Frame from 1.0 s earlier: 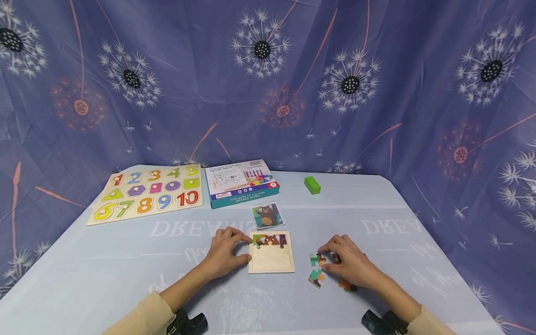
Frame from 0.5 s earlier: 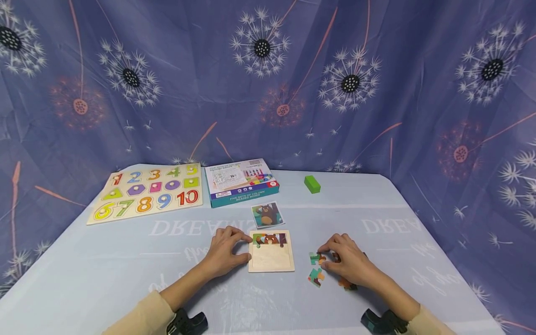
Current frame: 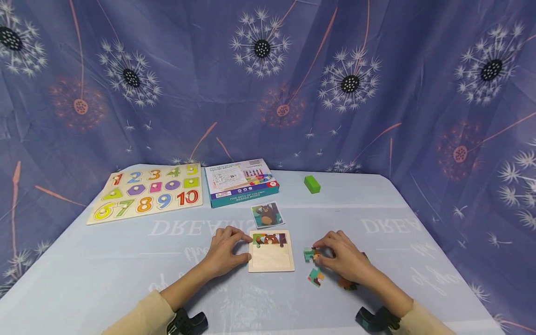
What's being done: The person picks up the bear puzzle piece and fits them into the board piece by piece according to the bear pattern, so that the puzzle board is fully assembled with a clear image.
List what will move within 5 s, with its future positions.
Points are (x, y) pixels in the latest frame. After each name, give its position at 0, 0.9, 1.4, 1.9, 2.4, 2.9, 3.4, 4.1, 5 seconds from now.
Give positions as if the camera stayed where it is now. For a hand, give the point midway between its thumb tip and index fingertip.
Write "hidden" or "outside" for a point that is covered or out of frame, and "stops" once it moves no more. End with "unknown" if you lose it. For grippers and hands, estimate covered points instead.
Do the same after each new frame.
green puzzle piece with bear arm: (311, 254) (266, 247) (260, 249) stops
right hand: (315, 257) (269, 249) (264, 252) stops

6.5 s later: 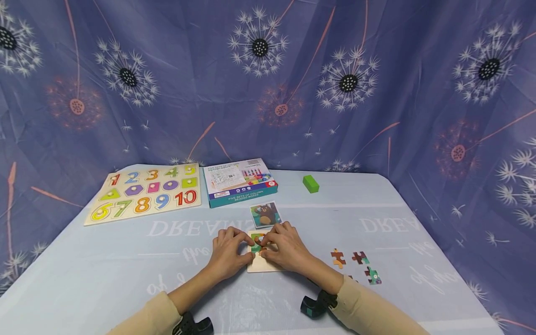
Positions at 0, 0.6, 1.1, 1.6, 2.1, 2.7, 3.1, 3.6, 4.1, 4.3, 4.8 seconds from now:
brown and orange bear belly puzzle piece: (338, 256) (338, 256) (338, 256) (338, 256) (338, 257) (338, 257) (331, 253) (301, 246) (278, 248) (273, 248) (269, 249)
right hand: (260, 254) (260, 254) (278, 249) (321, 253) (341, 262) (344, 262) (337, 257) (305, 250) (282, 250) (277, 250) (272, 252)

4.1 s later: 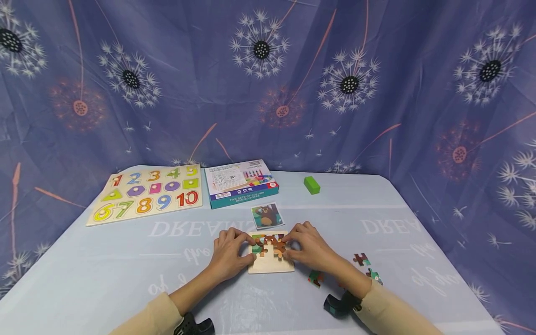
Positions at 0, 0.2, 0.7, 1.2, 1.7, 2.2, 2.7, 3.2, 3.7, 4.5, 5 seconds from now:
brown and orange bear belly puzzle piece: (279, 249) (274, 249) (269, 250) stops
left hand: (254, 254) (254, 254) (254, 254) (254, 254) (256, 253) (264, 253) stops

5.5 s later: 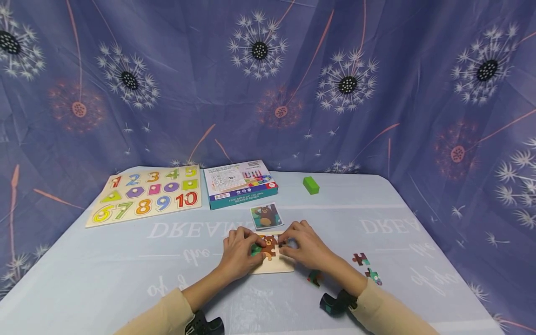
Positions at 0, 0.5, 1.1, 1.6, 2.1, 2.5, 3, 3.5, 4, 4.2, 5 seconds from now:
maroon and teal puzzle piece: (361, 259) (361, 259) (361, 259) (361, 259) (361, 259) (360, 259) (359, 257) (326, 248) (292, 247) (285, 249) (282, 250)
right hand: (280, 250) (312, 248) (358, 251) (367, 260) (367, 261) (366, 262) (365, 260) (332, 252) (298, 251) (291, 252) (284, 253)

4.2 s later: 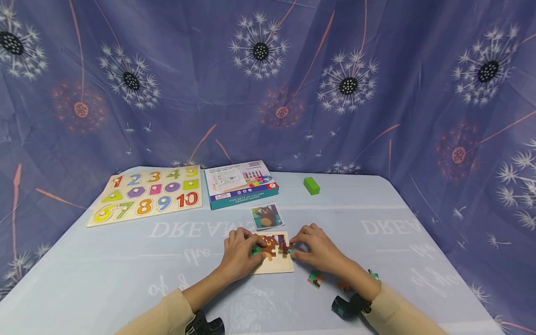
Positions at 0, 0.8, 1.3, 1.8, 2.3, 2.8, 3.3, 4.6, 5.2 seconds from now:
left hand: (265, 254) (265, 253) (269, 252) (277, 253) (277, 254) (277, 255) (277, 254) (254, 257) (249, 266)

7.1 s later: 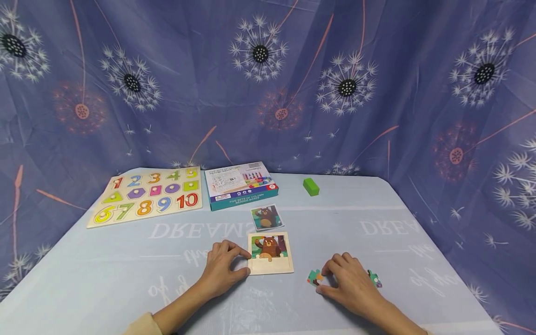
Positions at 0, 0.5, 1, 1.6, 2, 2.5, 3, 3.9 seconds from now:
teal and orange corner puzzle piece: (315, 277) (314, 275) (314, 274) (302, 268) (280, 262) (262, 262) (259, 262) (258, 261)
right hand: (322, 287) (322, 282) (321, 282) (308, 272) (285, 268) (267, 267) stops

